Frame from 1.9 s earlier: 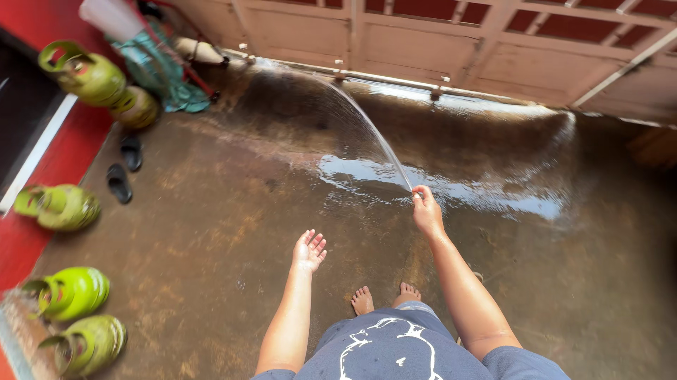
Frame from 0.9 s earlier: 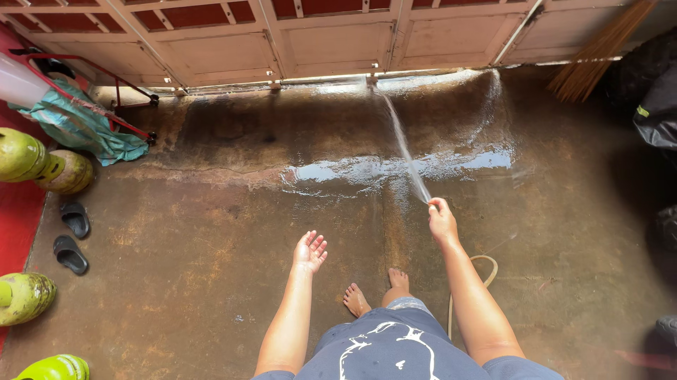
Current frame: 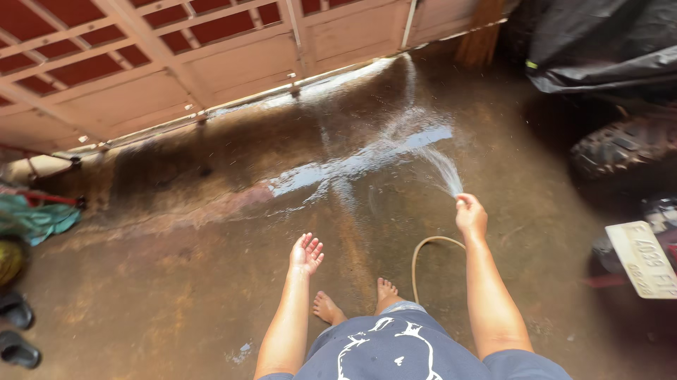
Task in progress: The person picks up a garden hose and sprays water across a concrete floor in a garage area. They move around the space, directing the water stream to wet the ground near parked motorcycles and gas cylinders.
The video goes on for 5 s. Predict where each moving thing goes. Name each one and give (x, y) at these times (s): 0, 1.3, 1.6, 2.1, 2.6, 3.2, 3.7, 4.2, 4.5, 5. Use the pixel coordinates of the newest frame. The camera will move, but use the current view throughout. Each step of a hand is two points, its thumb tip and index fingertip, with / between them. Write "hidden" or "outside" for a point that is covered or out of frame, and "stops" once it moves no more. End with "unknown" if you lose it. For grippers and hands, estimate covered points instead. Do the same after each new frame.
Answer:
beige and green garden hose: (425, 241) (455, 232) (452, 231) (449, 231) (448, 232) (446, 235) (449, 235) (452, 235) (449, 237) (445, 238)
left hand: (305, 230)/(312, 230) (355, 208)/(361, 209) (347, 210)/(353, 211) (341, 214)/(347, 215) (341, 215)/(347, 216) (341, 217)/(346, 218) (342, 217)/(349, 218) (350, 215)/(356, 217) (349, 217)/(355, 218) (339, 221)/(345, 222)
right hand: (458, 200)/(457, 195) (497, 191)/(496, 187) (487, 188)/(483, 184) (477, 188)/(473, 183) (462, 187)/(459, 183) (449, 189)/(445, 185) (478, 189)/(475, 185) (503, 194)/(500, 188) (461, 203)/(458, 199) (469, 197)/(466, 193)

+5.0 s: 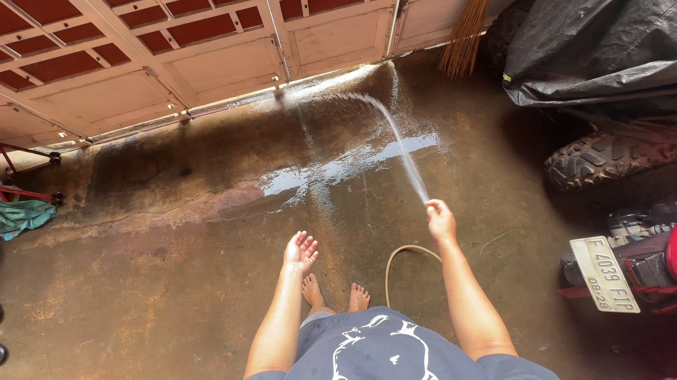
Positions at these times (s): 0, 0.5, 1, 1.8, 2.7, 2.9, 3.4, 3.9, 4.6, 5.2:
beige and green garden hose: (402, 248) (401, 246) (387, 264) (395, 291) (432, 262) (442, 259) (446, 249) (435, 224) (434, 219) (429, 223)
left hand: (299, 228)/(306, 229) (289, 204)/(298, 206) (221, 274)/(231, 272) (217, 288)/(226, 287) (341, 218)/(346, 222) (359, 211)/(364, 215) (393, 187)/(396, 193) (391, 130)/(393, 136) (402, 131)/(403, 138) (396, 132)/(396, 139)
right hand: (427, 208)/(424, 204) (332, 263)/(328, 256) (332, 231)/(331, 227) (362, 263)/(363, 258) (510, 280)/(509, 276) (534, 271)/(534, 266) (511, 250)/(509, 246) (484, 195)/(484, 191) (491, 223)/(494, 222) (477, 209)/(481, 209)

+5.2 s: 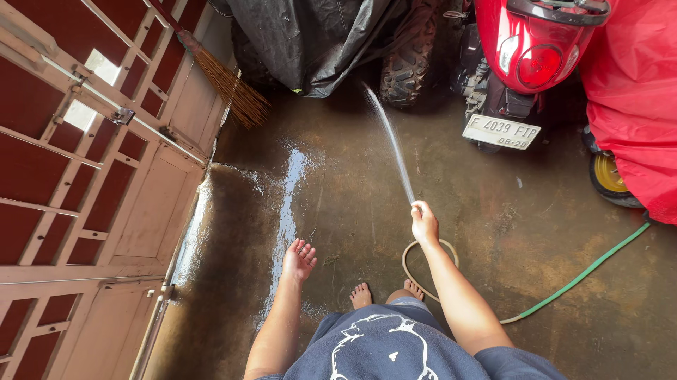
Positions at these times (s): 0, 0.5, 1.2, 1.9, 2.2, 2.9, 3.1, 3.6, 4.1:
beige and green garden hose: (404, 258) (413, 254) (461, 285) (444, 264) (485, 280) (474, 280) (488, 291) (514, 310) (527, 323)
left hand: (298, 235)/(305, 237) (312, 218)/(317, 221) (367, 203)/(371, 207) (369, 165)/(371, 171) (427, 157)/(427, 163) (458, 183)/(457, 188) (460, 185)/(461, 190) (437, 204)/(440, 209) (482, 214)/(483, 219)
right hand: (414, 208)/(415, 204) (462, 224)/(463, 220) (476, 203)/(476, 201) (462, 185)/(459, 183) (427, 209)/(431, 206) (560, 299)/(561, 296) (576, 285)/(575, 282) (595, 262)/(592, 260) (618, 323)/(618, 320)

